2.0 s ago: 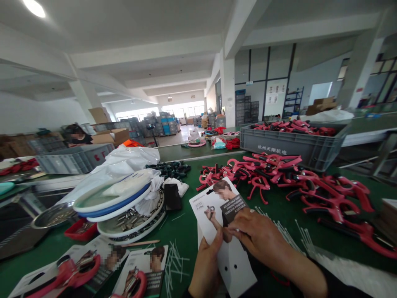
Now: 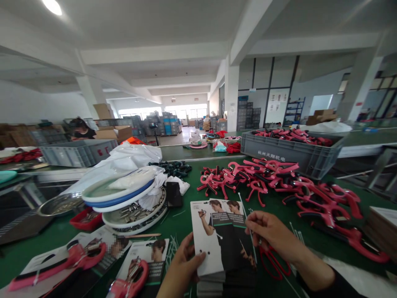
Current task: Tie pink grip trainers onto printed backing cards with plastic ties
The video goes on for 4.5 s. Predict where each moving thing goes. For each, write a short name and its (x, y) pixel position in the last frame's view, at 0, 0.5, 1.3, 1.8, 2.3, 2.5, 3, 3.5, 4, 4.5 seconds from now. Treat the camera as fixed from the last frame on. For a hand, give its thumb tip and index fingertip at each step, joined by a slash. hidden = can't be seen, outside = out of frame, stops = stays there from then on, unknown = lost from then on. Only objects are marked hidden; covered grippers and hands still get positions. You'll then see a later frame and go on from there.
printed backing card: (216, 238) (221, 243) (216, 229) (213, 226) (216, 226) (216, 230) (213, 226) (212, 230) (213, 229) (219, 225)
white plastic zip tie: (244, 212) (243, 229) (240, 234) (240, 236) (241, 230) (240, 227) (231, 234) (221, 239) (219, 235) (230, 241)
left hand: (206, 251)/(198, 230) (206, 251)/(205, 238) (210, 247)/(202, 235) (211, 244)/(202, 235) (215, 246)/(215, 241) (217, 247)/(214, 249) (206, 241)/(203, 237) (208, 241)/(210, 246) (207, 239)/(211, 250) (228, 241)/(231, 251)
right hand: (245, 221)/(248, 227) (238, 234)/(233, 238) (231, 237)/(230, 237) (231, 240)/(230, 239) (227, 234)/(230, 241) (229, 230)/(232, 241) (241, 225)/(240, 236) (234, 238)/(232, 232) (231, 258)/(224, 243) (240, 243)/(233, 231)

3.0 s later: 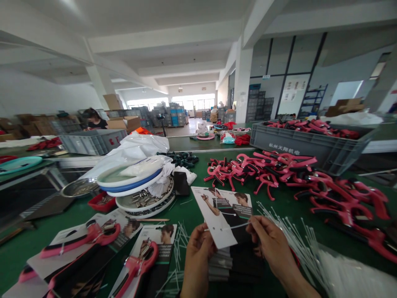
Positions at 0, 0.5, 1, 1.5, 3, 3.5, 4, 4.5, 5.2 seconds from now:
printed backing card: (221, 217) (220, 220) (220, 220) (226, 216) (214, 230) (216, 222) (225, 224) (230, 227) (230, 226)
white plastic zip tie: (239, 225) (229, 230) (228, 225) (241, 232) (222, 230) (225, 220) (223, 238) (224, 243) (204, 234)
left hand: (214, 230)/(210, 226) (216, 231)/(218, 235) (216, 229)/(219, 239) (237, 233)/(240, 242) (215, 247)/(213, 250) (202, 226)/(199, 216) (207, 229)/(207, 224) (212, 235)/(207, 238) (213, 245)/(207, 244)
right hand: (250, 218)/(249, 228) (243, 229)/(240, 224) (239, 249)/(233, 233) (250, 236)/(242, 223) (237, 260)/(220, 244) (236, 249)/(223, 232) (257, 235)/(253, 224) (269, 199)/(272, 199) (240, 168)/(241, 165)

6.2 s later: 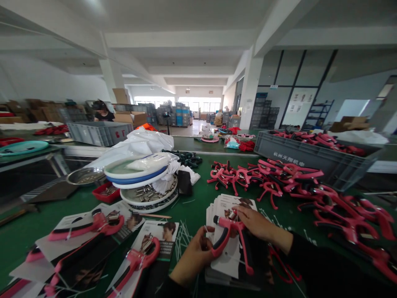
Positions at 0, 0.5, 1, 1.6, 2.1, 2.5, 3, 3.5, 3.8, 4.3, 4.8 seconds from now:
pink grip trainer: (232, 233) (234, 239) (235, 232) (238, 236) (238, 234) (237, 233) (237, 232) (237, 231) (236, 231) (240, 231) (233, 234)
left hand: (222, 251)/(214, 231) (213, 264)/(209, 222) (232, 218)/(231, 214) (239, 219)/(244, 222) (236, 224)/(243, 227) (235, 223)/(243, 226) (233, 222)/(242, 226) (233, 223)/(242, 227) (239, 229)/(243, 223) (237, 224)/(242, 228) (231, 235)/(230, 228)
right hand: (237, 211)/(230, 210) (248, 257)/(231, 223) (238, 239)/(237, 244) (244, 229)/(243, 238) (243, 227)/(241, 236) (242, 227)/(240, 236) (240, 226)/(239, 236) (238, 227)/(239, 236) (238, 226)/(239, 236) (241, 231)/(238, 234) (239, 228)/(235, 233)

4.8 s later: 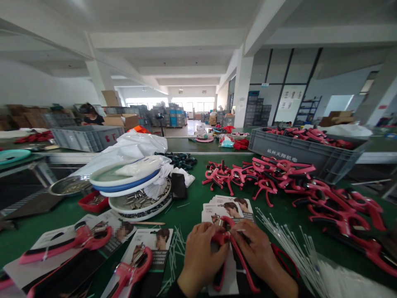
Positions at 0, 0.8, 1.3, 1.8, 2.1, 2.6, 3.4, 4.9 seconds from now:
white plastic zip tie: hidden hidden hidden (217, 251) (218, 262) (231, 261) (232, 262) (233, 268)
left hand: (225, 239)/(225, 231) (227, 239)/(227, 233) (215, 223)/(213, 221) (214, 252)/(211, 254) (216, 272)/(211, 259) (220, 268)/(230, 259) (220, 267)/(230, 261) (233, 274)/(235, 269)
right hand: (233, 231)/(230, 237) (233, 255)/(233, 263) (247, 270)/(242, 270) (254, 285)/(241, 280) (245, 280)/(239, 279) (240, 265)/(235, 264) (240, 265)/(235, 266) (238, 270)/(237, 274)

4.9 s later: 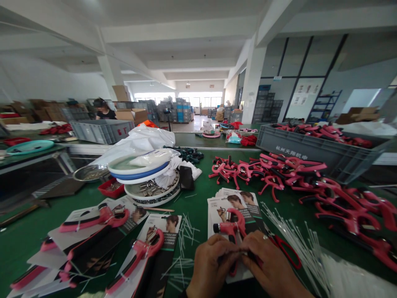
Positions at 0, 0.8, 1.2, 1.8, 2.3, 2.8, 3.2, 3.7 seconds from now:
printed backing card: (233, 237) (233, 237) (242, 234) (241, 230) (242, 230) (242, 231) (245, 235) (245, 235)
white plastic zip tie: (239, 251) (248, 260) (234, 244) (225, 238) (231, 238) (234, 242) (228, 241) (228, 241)
pink grip trainer: (233, 231) (237, 231) (238, 228) (238, 223) (240, 225) (241, 227) (240, 229) (244, 235)
left hand: (238, 256)/(240, 252) (233, 261)/(241, 252) (221, 241)/(224, 233) (220, 241)/(225, 230) (225, 245)/(232, 243) (224, 248)/(232, 245) (224, 243)/(226, 230) (234, 256)/(232, 247)
right hand: (243, 253)/(242, 257) (262, 260)/(265, 271) (249, 249)/(246, 241) (239, 254)/(233, 255) (240, 249)/(240, 257) (245, 260)/(242, 261) (304, 281)/(290, 265) (286, 255)/(282, 248)

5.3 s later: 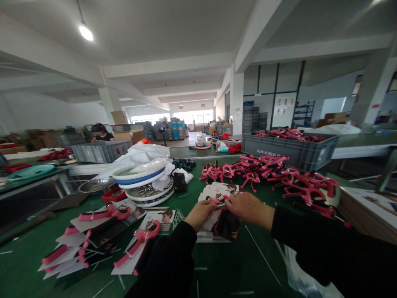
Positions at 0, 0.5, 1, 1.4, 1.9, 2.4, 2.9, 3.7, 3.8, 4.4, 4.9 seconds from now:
left hand: (219, 204)/(216, 208) (219, 206)/(218, 208) (198, 195)/(201, 196) (213, 223)/(208, 225) (207, 220)/(201, 216) (208, 216)/(203, 226) (206, 223)/(204, 230) (207, 222)/(213, 224) (207, 222)/(212, 225) (207, 210)/(208, 213) (206, 211)/(206, 215)
right hand: (232, 204)/(228, 204) (236, 206)/(228, 203) (233, 207)/(229, 204) (225, 207)/(219, 206) (228, 210)/(225, 209) (228, 211)/(224, 210) (228, 210)/(225, 210) (234, 206)/(227, 202) (234, 209)/(225, 205) (224, 215)/(216, 211) (223, 215)/(218, 213)

